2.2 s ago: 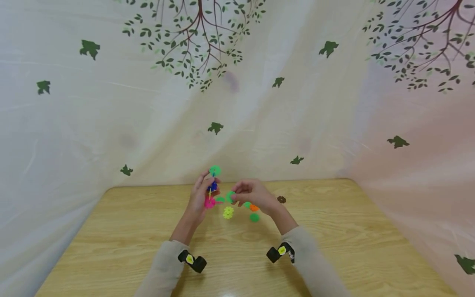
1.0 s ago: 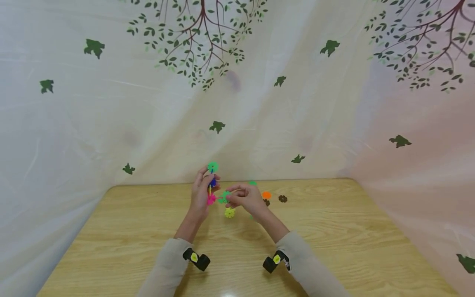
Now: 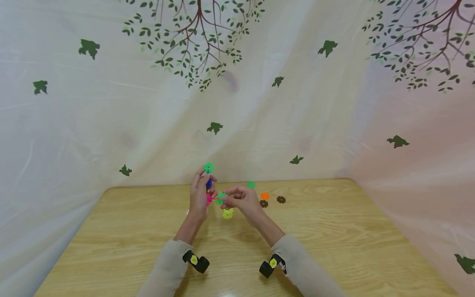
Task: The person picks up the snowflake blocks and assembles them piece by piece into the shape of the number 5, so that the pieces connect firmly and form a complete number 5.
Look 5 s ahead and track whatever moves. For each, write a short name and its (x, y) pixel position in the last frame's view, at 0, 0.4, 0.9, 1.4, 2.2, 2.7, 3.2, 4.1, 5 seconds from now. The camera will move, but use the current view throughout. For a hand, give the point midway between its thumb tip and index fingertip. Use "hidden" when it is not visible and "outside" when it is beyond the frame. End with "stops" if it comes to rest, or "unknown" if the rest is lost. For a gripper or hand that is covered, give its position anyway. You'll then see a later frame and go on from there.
green snowflake block: (255, 218) (255, 218) (255, 218) (255, 218) (255, 218) (255, 218) (255, 218) (253, 218) (247, 212)
right hand: (224, 195) (223, 195) (223, 197) (223, 197) (223, 196) (225, 196) (238, 203) (254, 218) (246, 208)

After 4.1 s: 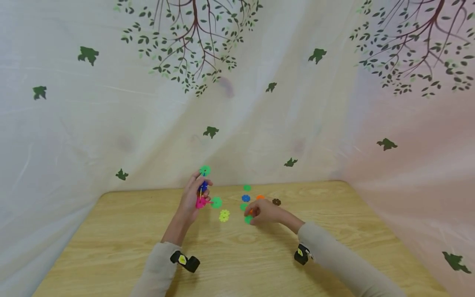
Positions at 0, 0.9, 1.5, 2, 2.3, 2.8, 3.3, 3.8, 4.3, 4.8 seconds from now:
green snowflake block: (217, 202) (216, 203) (216, 204) (213, 202) (212, 201) (212, 199) (212, 199) (214, 196) (217, 194) (221, 193)
green snowflake block: (249, 219) (242, 214) (229, 196) (224, 198) (221, 199) (222, 198) (220, 197) (222, 195) (225, 194) (229, 191)
left hand: (205, 174) (207, 174) (206, 173) (198, 168) (196, 167) (196, 167) (201, 173) (203, 172) (212, 179) (215, 182)
right hand: (249, 220) (242, 210) (230, 195) (225, 198) (222, 200) (221, 200) (221, 200) (223, 197) (225, 195) (230, 193)

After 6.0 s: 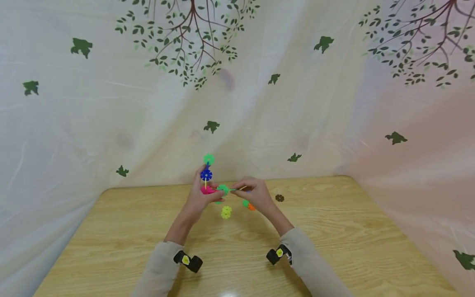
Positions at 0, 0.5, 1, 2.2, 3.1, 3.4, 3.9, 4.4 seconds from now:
yellow snowflake block: (226, 211) (226, 211) (226, 211) (226, 211) (225, 211) (226, 210) (229, 209) (233, 197)
right hand: (232, 190) (233, 193) (231, 194) (231, 206) (226, 208) (227, 209) (230, 207) (234, 195)

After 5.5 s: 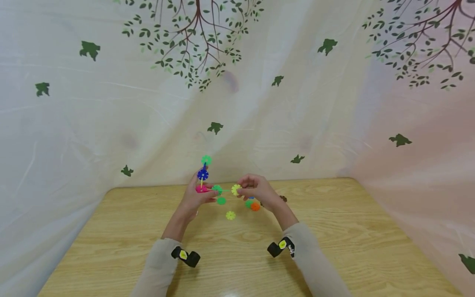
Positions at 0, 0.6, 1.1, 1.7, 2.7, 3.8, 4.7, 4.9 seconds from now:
multicolored snowflake block assembly: (203, 175) (204, 175) (204, 176) (203, 176) (205, 175) (214, 158) (221, 162) (222, 163)
green snowflake block: (217, 190) (219, 190) (219, 191) (218, 190) (219, 191) (219, 178) (216, 182) (215, 182)
yellow snowflake block: (237, 190) (234, 190) (234, 191) (234, 190) (235, 191) (231, 186) (224, 194) (223, 195)
left hand: (213, 179) (214, 179) (217, 180) (220, 182) (222, 184) (213, 175) (215, 179) (215, 179)
right hand: (238, 188) (236, 189) (236, 188) (235, 187) (235, 189) (231, 185) (227, 193) (228, 195)

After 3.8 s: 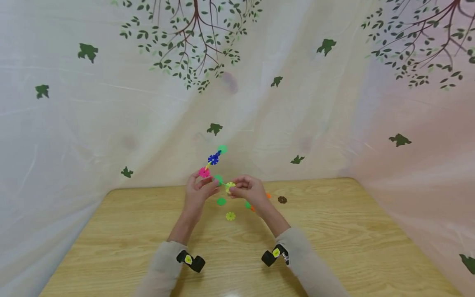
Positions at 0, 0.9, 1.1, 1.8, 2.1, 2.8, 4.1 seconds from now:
multicolored snowflake block assembly: (213, 159) (221, 163) (222, 164) (227, 167) stops
green snowflake block: (224, 183) (220, 189) stops
yellow snowflake block: (230, 187) (223, 196) (222, 196) stops
yellow snowflake block: (231, 216) (231, 216) (231, 216) (231, 216) (229, 216) (232, 216) (229, 197)
right hand: (231, 186) (227, 194) (228, 196) (229, 215) (229, 217) (233, 214) (230, 194)

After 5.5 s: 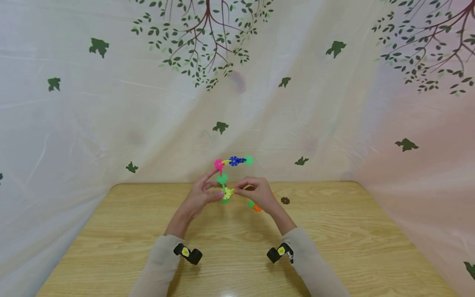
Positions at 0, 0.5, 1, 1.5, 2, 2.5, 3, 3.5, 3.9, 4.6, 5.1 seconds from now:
multicolored snowflake block assembly: (234, 161) (233, 161) (233, 159) (236, 162) (236, 163) (237, 164) (221, 164) (209, 160) (204, 158) (215, 167) (229, 175)
green snowflake block: (223, 179) (223, 179) (223, 178) (225, 180) (226, 181) (227, 181) (211, 183) (198, 179) (194, 176) (205, 184) (218, 191)
green snowflake block: (225, 186) (225, 187) (225, 185) (227, 188) (227, 188) (228, 188) (213, 189) (200, 186) (196, 183) (208, 190) (221, 198)
yellow snowflake block: (227, 194) (227, 194) (228, 193) (230, 194) (230, 195) (230, 196) (215, 196) (203, 192) (199, 190) (211, 197) (223, 204)
yellow snowflake block: (232, 191) (232, 192) (234, 190) (237, 193) (237, 194) (239, 193) (223, 193) (211, 190) (207, 186) (218, 194) (231, 203)
white snowflake block: (198, 212) (198, 212) (198, 212) (198, 212) (198, 212) (198, 212) (198, 212) (198, 212) (198, 212) (218, 220) (239, 204)
left hand: (222, 180) (224, 187) (226, 188) (228, 190) (228, 191) (230, 191) (214, 192) (202, 188) (196, 185) (210, 193) (223, 200)
right hand: (234, 190) (235, 190) (236, 189) (237, 191) (236, 193) (237, 193) (239, 193) (216, 211) (199, 213) (219, 219) (239, 203)

